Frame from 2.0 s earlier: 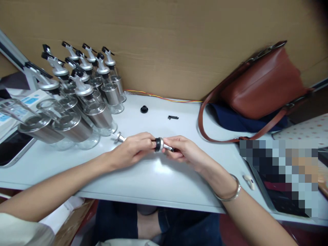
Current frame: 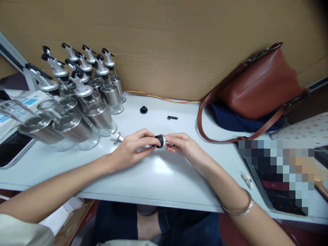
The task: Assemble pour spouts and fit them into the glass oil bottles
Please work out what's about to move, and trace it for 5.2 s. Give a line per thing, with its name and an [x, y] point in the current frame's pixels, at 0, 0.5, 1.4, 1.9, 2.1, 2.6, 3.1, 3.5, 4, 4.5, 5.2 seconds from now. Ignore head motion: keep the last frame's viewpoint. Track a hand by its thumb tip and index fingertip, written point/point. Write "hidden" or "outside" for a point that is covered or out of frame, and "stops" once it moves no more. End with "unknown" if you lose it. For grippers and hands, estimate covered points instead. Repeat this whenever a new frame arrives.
silver pour spout with black stopper: [162, 141] [159, 136] [157, 137] [157, 139] [158, 140] [159, 139] [154, 140] [158, 141] [160, 144] [161, 144] [154, 140]
left hand: [154, 148]/[161, 147] [154, 142]/[156, 132] [153, 138]/[155, 136] [154, 139]/[155, 136] [154, 142]/[156, 137] [155, 144]/[156, 138] [153, 134]/[151, 146] [155, 142]/[156, 142] [155, 147]/[158, 143] [155, 147]/[157, 142] [152, 137]/[152, 142]
right hand: [163, 136]/[168, 149] [162, 138]/[165, 137] [169, 137]/[158, 139] [161, 141]/[160, 139] [161, 140]/[161, 144] [160, 137]/[163, 147] [160, 143]/[159, 147] [161, 140]/[160, 138] [160, 137]/[166, 146] [160, 137]/[165, 144] [161, 143]/[157, 146]

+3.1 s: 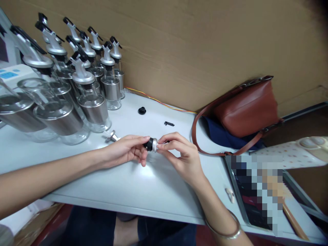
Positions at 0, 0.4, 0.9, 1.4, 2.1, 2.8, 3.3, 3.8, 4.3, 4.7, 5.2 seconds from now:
silver pour spout with black stopper: [153, 145] [157, 146] [157, 150] [159, 149] [152, 144] [153, 147] [154, 151] [154, 149] [151, 150] [153, 153] [154, 153]
left hand: [153, 138]/[148, 150] [154, 147]/[154, 147] [152, 151]/[155, 148] [153, 152]/[156, 147] [150, 141]/[149, 146] [154, 150]/[148, 147] [154, 156]/[149, 153] [153, 150]/[147, 150] [155, 149]/[147, 148] [153, 156]/[147, 156] [150, 156]/[147, 156]
right hand: [159, 149]/[157, 152] [160, 146]/[159, 143] [159, 142]/[163, 151] [160, 142]/[163, 150] [160, 149]/[155, 152] [157, 150]/[156, 148] [155, 148]/[158, 156] [155, 149]/[155, 154] [155, 151]/[154, 156] [154, 150]/[157, 161] [154, 149]/[158, 162]

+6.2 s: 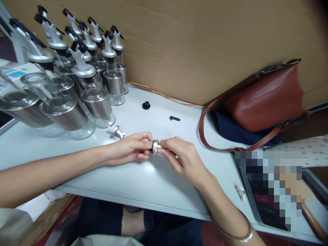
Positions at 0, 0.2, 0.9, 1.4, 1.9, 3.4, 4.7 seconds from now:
silver pour spout with black stopper: [155, 148] [156, 148] [159, 150] [158, 148] [158, 145] [159, 140] [155, 147]
left hand: [158, 145]/[149, 145] [159, 147]/[151, 145] [157, 152]/[151, 159] [157, 150]/[151, 154] [157, 146]/[149, 147] [160, 141]/[153, 138] [157, 153]/[155, 145]
right hand: [158, 149]/[161, 157] [159, 147]/[162, 157] [159, 143]/[164, 157] [159, 141]/[164, 156] [161, 146]/[158, 151] [165, 137]/[159, 139] [157, 154]/[159, 143]

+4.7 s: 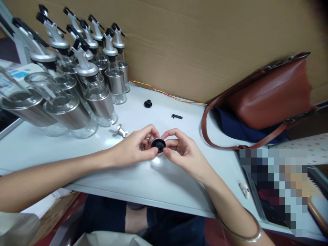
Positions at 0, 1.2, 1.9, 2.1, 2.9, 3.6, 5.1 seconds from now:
silver pour spout with black stopper: [158, 145] [156, 149] [162, 136] [161, 136] [159, 138] stops
black plastic spout lever: [177, 117] [177, 117] [177, 117] [177, 117] [177, 117] [180, 120] [178, 136]
black plastic spout lever: hidden hidden hidden hidden hidden [178, 116] [184, 120]
left hand: [160, 151]/[158, 143] [156, 156]/[153, 148] [162, 146]/[163, 135] [161, 146]/[164, 135] [159, 148]/[165, 142] [154, 147]/[159, 143] [160, 150]/[162, 131]
right hand: [160, 152]/[162, 141] [159, 156]/[166, 149] [162, 147]/[168, 136] [162, 147]/[164, 136] [172, 135]/[168, 136] [179, 126]/[175, 120] [182, 139]/[175, 138]

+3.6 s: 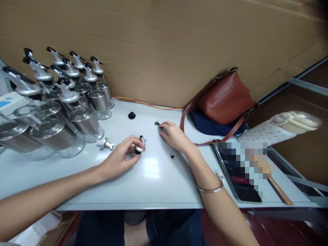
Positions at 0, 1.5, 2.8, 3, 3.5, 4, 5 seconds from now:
black plastic spout lever: [160, 127] [158, 141] [148, 137] [146, 138] [146, 138] [145, 139] [144, 140]
left hand: [138, 154]/[142, 150] [143, 155]/[143, 139] [141, 156]/[141, 132] [141, 155]/[142, 133] [141, 155]/[143, 135] stops
right hand: [161, 132]/[158, 127] [163, 143]/[158, 143] [152, 142]/[152, 143] [151, 145]/[153, 144] [152, 143]/[153, 144] [148, 143]/[151, 146] [144, 142]/[139, 137]

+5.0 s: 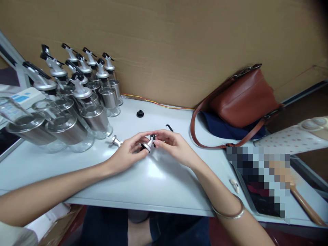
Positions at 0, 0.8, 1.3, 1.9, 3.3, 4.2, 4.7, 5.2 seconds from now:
silver pour spout with black stopper: [149, 144] [156, 141] [162, 135] [178, 148] [195, 161] [191, 170] [140, 164] [48, 117]
black plastic spout lever: [154, 139] [161, 132] [170, 126] [184, 134] [197, 138] [193, 156] [140, 150] [33, 106]
glass oil bottle with steel sleeve: [67, 130] [67, 130] [67, 130] [72, 148] [173, 172] [173, 178] [138, 183] [76, 146]
left hand: [149, 150]/[154, 135] [152, 151]/[154, 142] [138, 134]/[142, 126] [50, 128]/[31, 115] [187, 174]/[185, 149] [188, 180]/[182, 167] [141, 180]/[130, 166] [71, 137]/[42, 121]
right hand: [153, 142]/[148, 136] [158, 138]/[158, 132] [164, 129]/[163, 128] [184, 133]/[173, 141] [206, 139]/[177, 137] [209, 165]/[185, 158] [181, 175]/[175, 147] [161, 175]/[161, 159]

